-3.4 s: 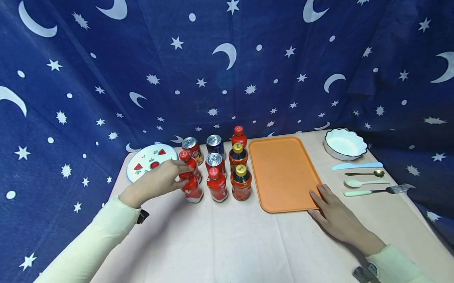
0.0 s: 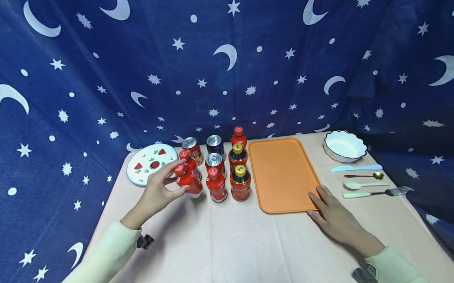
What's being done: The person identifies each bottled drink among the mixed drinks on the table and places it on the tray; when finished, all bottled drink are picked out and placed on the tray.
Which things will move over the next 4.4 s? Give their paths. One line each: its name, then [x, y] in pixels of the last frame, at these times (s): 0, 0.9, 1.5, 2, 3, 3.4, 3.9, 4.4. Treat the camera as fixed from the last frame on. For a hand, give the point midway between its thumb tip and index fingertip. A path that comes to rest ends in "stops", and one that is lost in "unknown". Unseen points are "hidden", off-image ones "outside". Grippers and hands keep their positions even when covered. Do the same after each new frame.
red bottle with red cap: [189, 181] [231, 131] [260, 123] [265, 129] [267, 137] [268, 139] [262, 140] [262, 139]
left hand: [189, 175] [239, 118] [270, 111] [275, 119] [276, 128] [274, 126] [275, 122] [258, 115]

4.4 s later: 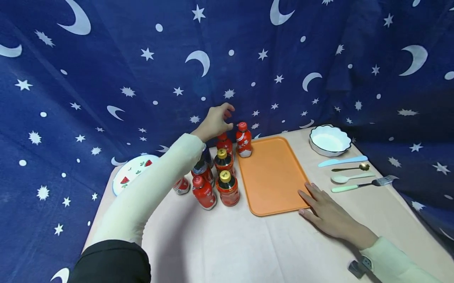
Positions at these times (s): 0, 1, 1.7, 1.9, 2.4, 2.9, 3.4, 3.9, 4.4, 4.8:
red bottle with red cap: [224, 144] [224, 144] [224, 143] [225, 142] [223, 140] [222, 134] [223, 125] [238, 117] [263, 125] [270, 130]
left hand: [238, 118] [229, 139] [232, 141] [232, 140] [228, 140] [228, 128] [229, 114] [246, 105] [276, 115] [284, 121]

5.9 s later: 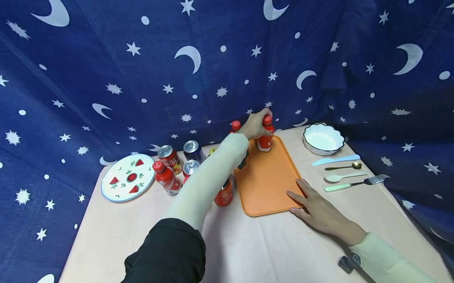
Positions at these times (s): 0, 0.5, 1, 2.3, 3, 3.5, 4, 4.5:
red bottle with red cap: [167, 178] [167, 178] [167, 178] [167, 178] [155, 182] [156, 182] [157, 179] [149, 164]
left hand: [277, 125] [274, 117] [256, 108] [155, 167] [164, 170] [164, 170] [163, 168] [157, 151]

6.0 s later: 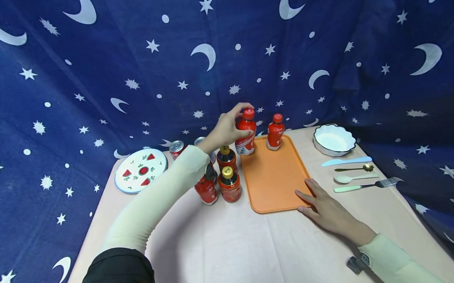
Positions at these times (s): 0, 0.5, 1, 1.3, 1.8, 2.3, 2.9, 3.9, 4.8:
red bottle with red cap: [246, 132] [251, 139] [251, 143] [251, 145] [252, 147] [249, 150] stops
left hand: [257, 119] [261, 127] [258, 133] [258, 135] [258, 137] [252, 124] [238, 122] [208, 166] [207, 183]

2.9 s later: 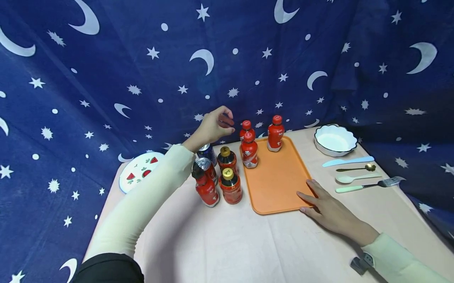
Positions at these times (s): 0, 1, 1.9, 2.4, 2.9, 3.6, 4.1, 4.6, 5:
red bottle with red cap: [207, 190] [207, 190] [207, 190] [206, 191] [204, 189] [205, 157] [252, 123] [271, 132] [276, 139]
left hand: [237, 124] [208, 168] [207, 184] [209, 185] [206, 183] [207, 146] [259, 108] [279, 118] [283, 126]

